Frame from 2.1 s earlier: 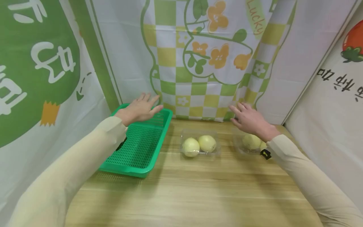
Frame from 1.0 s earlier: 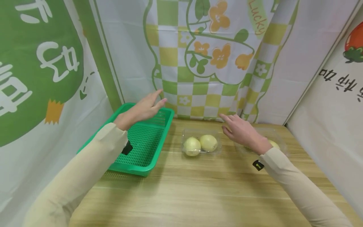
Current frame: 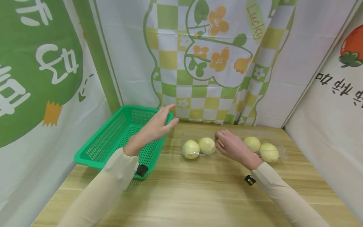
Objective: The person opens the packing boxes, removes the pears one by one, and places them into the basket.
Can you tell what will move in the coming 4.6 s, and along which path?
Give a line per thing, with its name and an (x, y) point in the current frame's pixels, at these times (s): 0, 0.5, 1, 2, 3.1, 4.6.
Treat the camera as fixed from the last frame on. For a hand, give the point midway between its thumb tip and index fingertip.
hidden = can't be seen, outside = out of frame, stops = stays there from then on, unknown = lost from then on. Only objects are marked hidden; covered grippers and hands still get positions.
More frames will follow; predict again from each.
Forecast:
left hand: (173, 111) (179, 117) (184, 125) (187, 137) (179, 139) (182, 145)
right hand: (210, 140) (205, 144) (204, 146) (203, 152) (201, 155) (199, 153)

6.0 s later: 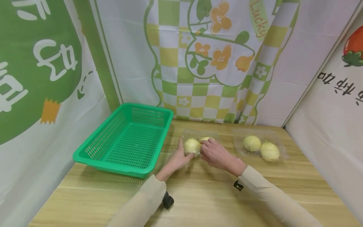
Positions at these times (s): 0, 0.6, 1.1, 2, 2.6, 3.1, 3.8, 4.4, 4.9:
right hand: (197, 153) (196, 151) (194, 150) (194, 144) (197, 143) (202, 134) (201, 127) (206, 118) (207, 115)

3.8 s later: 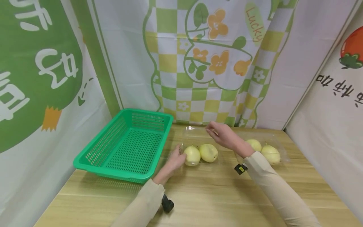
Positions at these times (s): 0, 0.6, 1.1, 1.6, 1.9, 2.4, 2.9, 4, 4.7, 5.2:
left hand: (178, 148) (177, 149) (177, 149) (177, 150) (177, 151) (177, 152) (177, 152) (185, 144) (188, 138) (178, 131)
right hand: (201, 130) (206, 121) (206, 118) (206, 119) (207, 121) (208, 124) (207, 126) (199, 137) (196, 142) (194, 147)

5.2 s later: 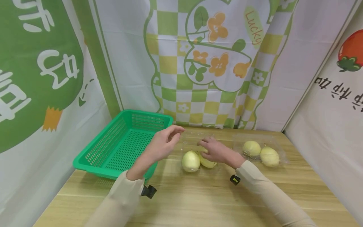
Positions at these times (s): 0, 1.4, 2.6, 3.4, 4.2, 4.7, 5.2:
pale yellow pear: (208, 160) (205, 157) (205, 158) (205, 158) (205, 153) (205, 147) (201, 141)
left hand: (178, 132) (126, 124) (103, 128) (104, 130) unknown
right hand: (194, 148) (194, 156) (192, 160) (193, 160) (195, 154) (194, 145) (190, 140)

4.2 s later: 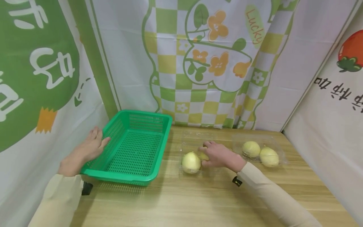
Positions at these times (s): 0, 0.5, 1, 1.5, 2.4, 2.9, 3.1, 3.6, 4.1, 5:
pale yellow pear: (205, 154) (205, 148) (201, 143) (194, 137) (178, 133) (166, 131) (161, 130) (152, 129) (143, 130) (133, 133)
right hand: (195, 155) (193, 146) (189, 141) (180, 137) (166, 132) (154, 130) (150, 130) (140, 129) (131, 129) (120, 132)

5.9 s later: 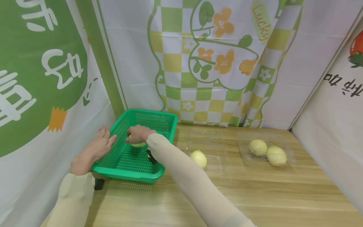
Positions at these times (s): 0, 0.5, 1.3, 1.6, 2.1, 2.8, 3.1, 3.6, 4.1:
right hand: (123, 138) (123, 141) (131, 128) (134, 127) (140, 127) (154, 132) (164, 135) (175, 143) (182, 149)

